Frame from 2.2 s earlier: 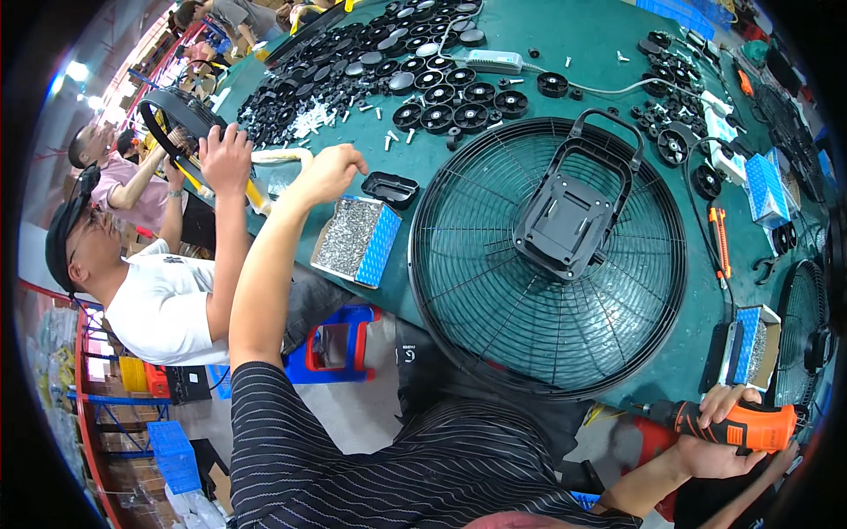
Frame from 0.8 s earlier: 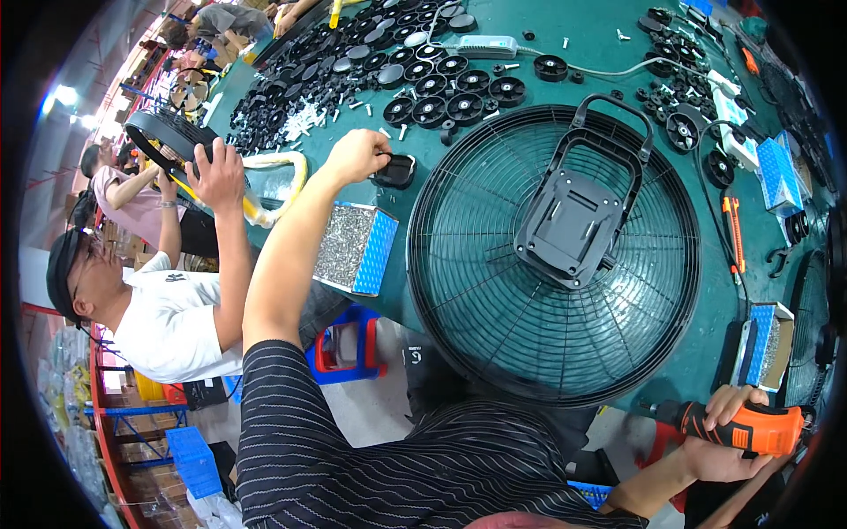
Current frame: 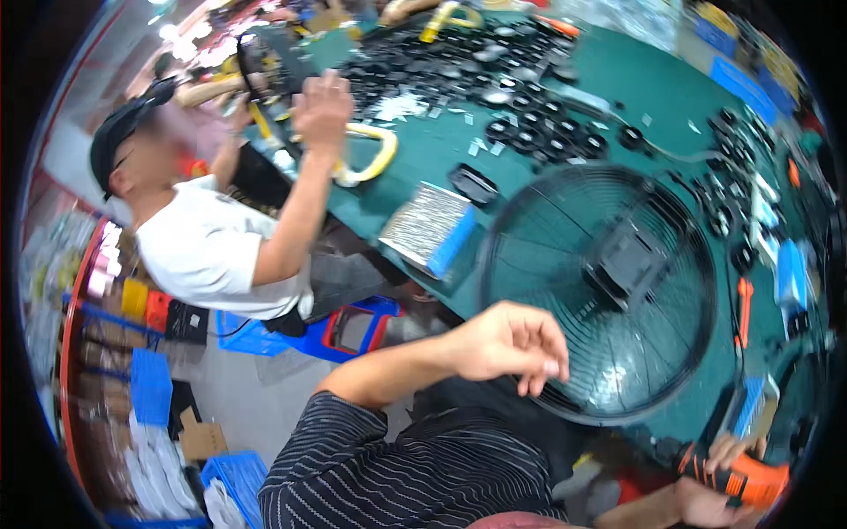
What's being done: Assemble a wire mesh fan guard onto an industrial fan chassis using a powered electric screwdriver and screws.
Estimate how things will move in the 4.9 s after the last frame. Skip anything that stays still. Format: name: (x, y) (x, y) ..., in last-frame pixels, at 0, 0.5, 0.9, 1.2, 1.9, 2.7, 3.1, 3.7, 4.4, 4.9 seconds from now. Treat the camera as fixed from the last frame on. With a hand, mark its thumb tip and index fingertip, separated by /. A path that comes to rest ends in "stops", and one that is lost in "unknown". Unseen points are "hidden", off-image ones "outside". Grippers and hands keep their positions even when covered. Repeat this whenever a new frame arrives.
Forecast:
orange and black electric screwdriver: (728, 472) (719, 504) (726, 499) (720, 500) (730, 499) (770, 379) (763, 365) (761, 341) (770, 352) (766, 403)
small silver screw: hidden hidden (651, 439) (649, 438) (657, 449) (688, 369) (681, 368) (713, 332) hidden hidden
left hand: (551, 365)/(562, 362) (630, 444)/(627, 458) (661, 421)/(648, 439) (661, 418)/(643, 437) (652, 441)/(654, 450) (689, 341)/(693, 352) (681, 347)/(684, 356) (680, 348)/(679, 352) (679, 349)/(681, 357) (594, 389)/(655, 334)

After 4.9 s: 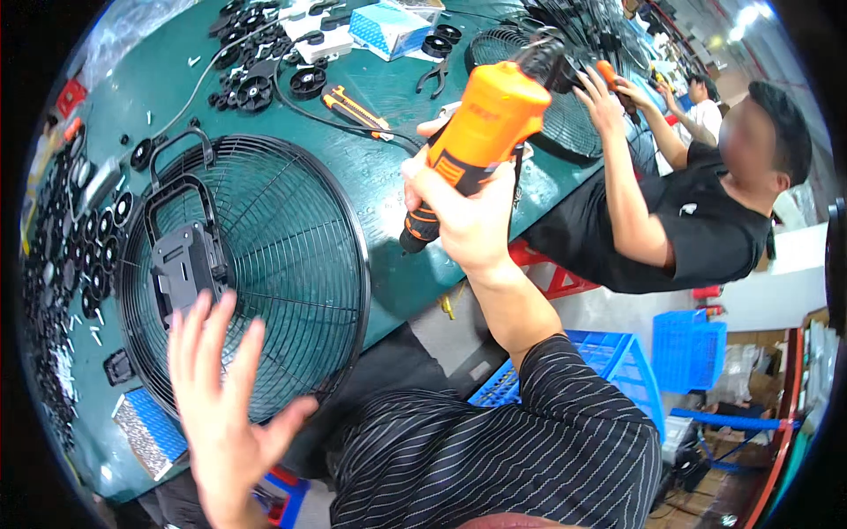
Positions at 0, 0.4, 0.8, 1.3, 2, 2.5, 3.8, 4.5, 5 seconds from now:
orange and black electric screwdriver: (470, 148) (495, 183) (474, 169) (446, 181) (486, 246) (445, 399) (373, 382) (316, 405) (324, 417)
small silver screw: hidden hidden hidden hidden hidden (356, 413) (296, 379) (282, 390) (286, 390)
left hand: (299, 403)/(250, 324) (317, 420)/(259, 382) (311, 416)/(260, 379) (141, 455)/(129, 445) (138, 490)/(135, 477) (365, 416)/(344, 416) (335, 366)/(304, 379) (311, 408)/(256, 376) (309, 410)/(258, 377)
right hand: (410, 168)/(424, 131) (465, 167)/(463, 158) (441, 151)/(447, 129) (401, 170)/(414, 138) (516, 225)/(476, 168) (531, 444)/(486, 352) (421, 455)/(357, 374) (354, 465)/(278, 402) (370, 470)/(305, 465)

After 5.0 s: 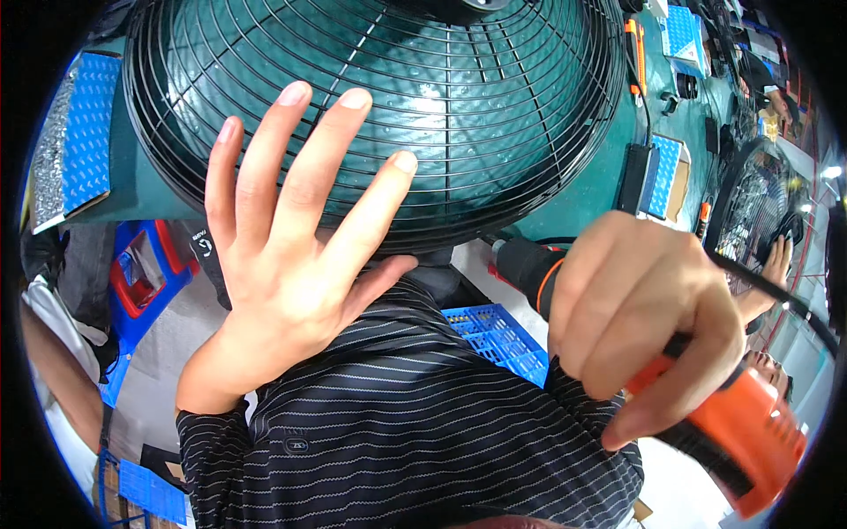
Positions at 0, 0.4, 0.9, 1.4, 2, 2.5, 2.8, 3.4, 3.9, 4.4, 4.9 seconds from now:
black wire fan guard assembly: (390, 73) (386, 60) (423, 47) (443, 27) stops
orange and black electric screwdriver: (662, 364) (707, 293) (680, 278) (663, 233) (677, 267) (712, 402) (717, 414) (636, 371) (636, 356) (634, 342) (620, 340)
small silver screw: hidden hidden hidden hidden hidden hidden hidden (401, 290) (401, 301) (422, 252) (426, 252)
left hand: (385, 253)/(391, 159) (293, 250)/(294, 127) (414, 253)/(447, 162) unknown
right hand: (618, 434)/(652, 429) (727, 316)/(757, 275) (686, 251)/(708, 227) (620, 197)/(672, 189) (649, 236)/(692, 224) (692, 419)/(741, 371) (693, 439)/(741, 379) (701, 409)/(730, 346) (701, 403)/(736, 329) (658, 435)/(730, 341) (639, 457)/(738, 332)

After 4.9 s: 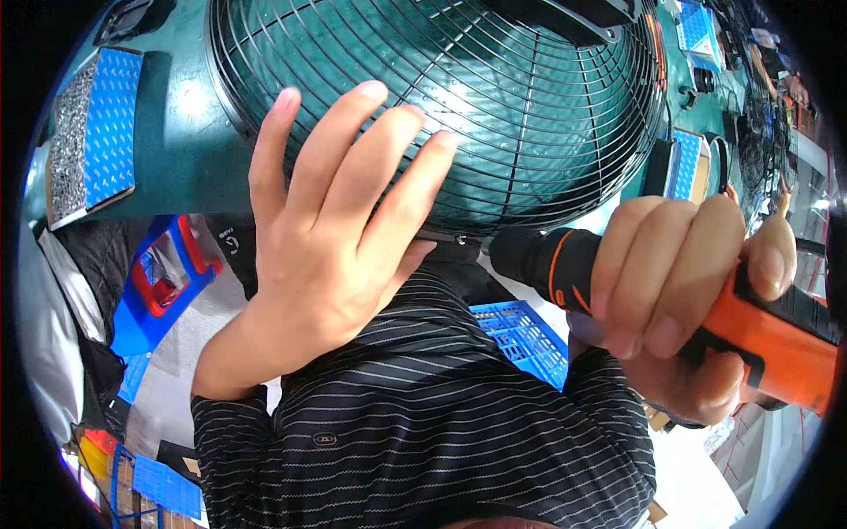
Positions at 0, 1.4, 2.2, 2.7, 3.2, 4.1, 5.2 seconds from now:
black wire fan guard assembly: (450, 69) (454, 48) (466, 26) stops
orange and black electric screwdriver: (675, 302) (671, 260) (700, 262) (693, 262) (755, 376) (741, 364) (673, 354)
small silver screw: (461, 239) (444, 233) (444, 233) hidden hidden hidden hidden
left hand: (406, 238)/(436, 147) (222, 8)/outside unknown
right hand: (694, 424)/(780, 280) (685, 235)/(685, 205) (713, 246)/(728, 219) (667, 224)/(696, 217) (741, 402)/(777, 332) (722, 388)/(758, 318) (724, 416)/(767, 336)

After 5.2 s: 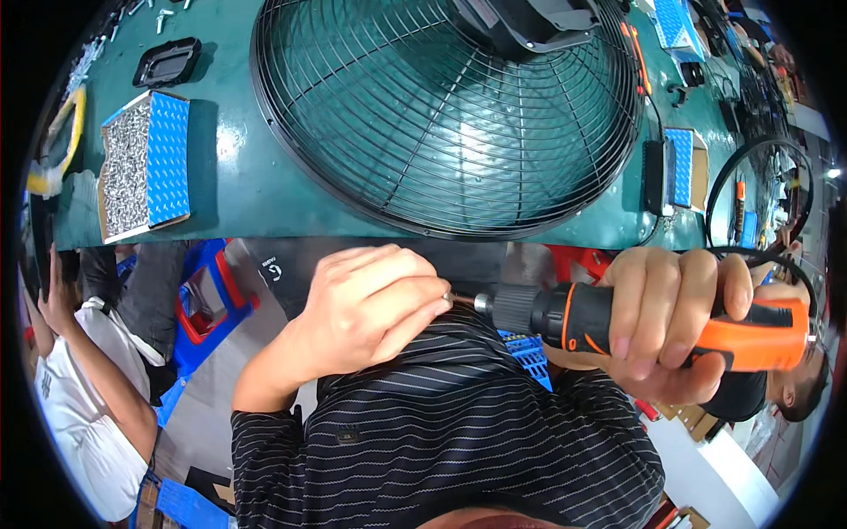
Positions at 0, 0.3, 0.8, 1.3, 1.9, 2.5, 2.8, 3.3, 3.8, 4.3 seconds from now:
black wire fan guard assembly: (457, 86) (457, 86) (457, 86) (457, 86) (457, 86) (458, 75) (453, 62) (447, 71) stops
orange and black electric screwdriver: (648, 324) (616, 318) (566, 332) (549, 317) (539, 328) (654, 252) (652, 219) (708, 221) (708, 256) (691, 325)
small silver screw: (447, 296) (444, 243) (449, 244) (454, 244) (457, 242) (413, 223) (413, 223) (413, 223) hidden hidden
left hand: (443, 310)/(435, 287) (427, 249)/(385, 249) (397, 238)/(352, 189) (371, 206)/(380, 140) (372, 244)/(387, 148) (308, 22)/(259, 1) (316, 90)/(245, 64) (124, 169)/(111, 142) (113, 163)/(111, 157) (387, 291)/(399, 269)
right hand: (710, 377)/(739, 296) (620, 434)/(701, 340) (555, 447)/(652, 379) (538, 420)/(642, 329) (483, 453)/(501, 449) (640, 234)/(637, 215) (638, 205)/(630, 181) (712, 197)/(710, 174) (695, 238)/(714, 205) (766, 368)/(784, 282)

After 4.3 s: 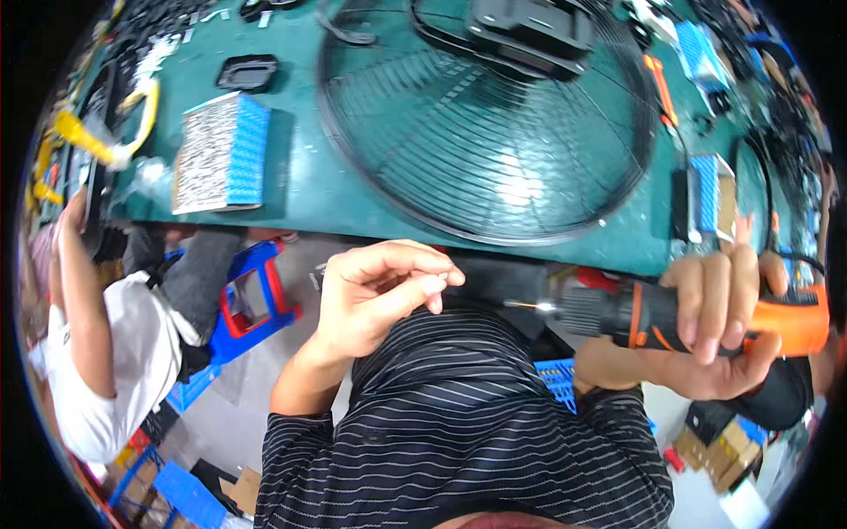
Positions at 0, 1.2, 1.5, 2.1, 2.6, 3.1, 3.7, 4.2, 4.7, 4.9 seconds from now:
black wire fan guard assembly: (490, 103) (490, 103) (490, 103) (490, 103) (490, 103) (490, 103) (499, 113) (513, 85) (500, 84) (504, 100)
orange and black electric screwdriver: (695, 319) (635, 303) (604, 313) (566, 292) (543, 260) (546, 278) (669, 263) (670, 198) (657, 223) (677, 195)
small silver screw: hidden (483, 295) (476, 244) (474, 242) (470, 239) (472, 239) (476, 238) hidden hidden hidden
left hand: (434, 286)/(446, 267) (465, 294)/(474, 272) (465, 258)/(434, 254) (439, 234)/(403, 168) (436, 240)/(419, 152) (429, 245)/(422, 155) (369, 55)/(330, 29) (430, 167)/(356, 124) (358, 47)/(359, 32) (396, 126)/(353, 87)
right hand: (772, 356)/(779, 267) (699, 367)/(728, 273) (617, 410)/(679, 324) (553, 404)/(622, 303) (517, 355)/(569, 244) (504, 383)/(505, 358) (659, 245)/(663, 222) (656, 175)/(650, 164) (631, 216)/(634, 195) (677, 167)/(667, 153)

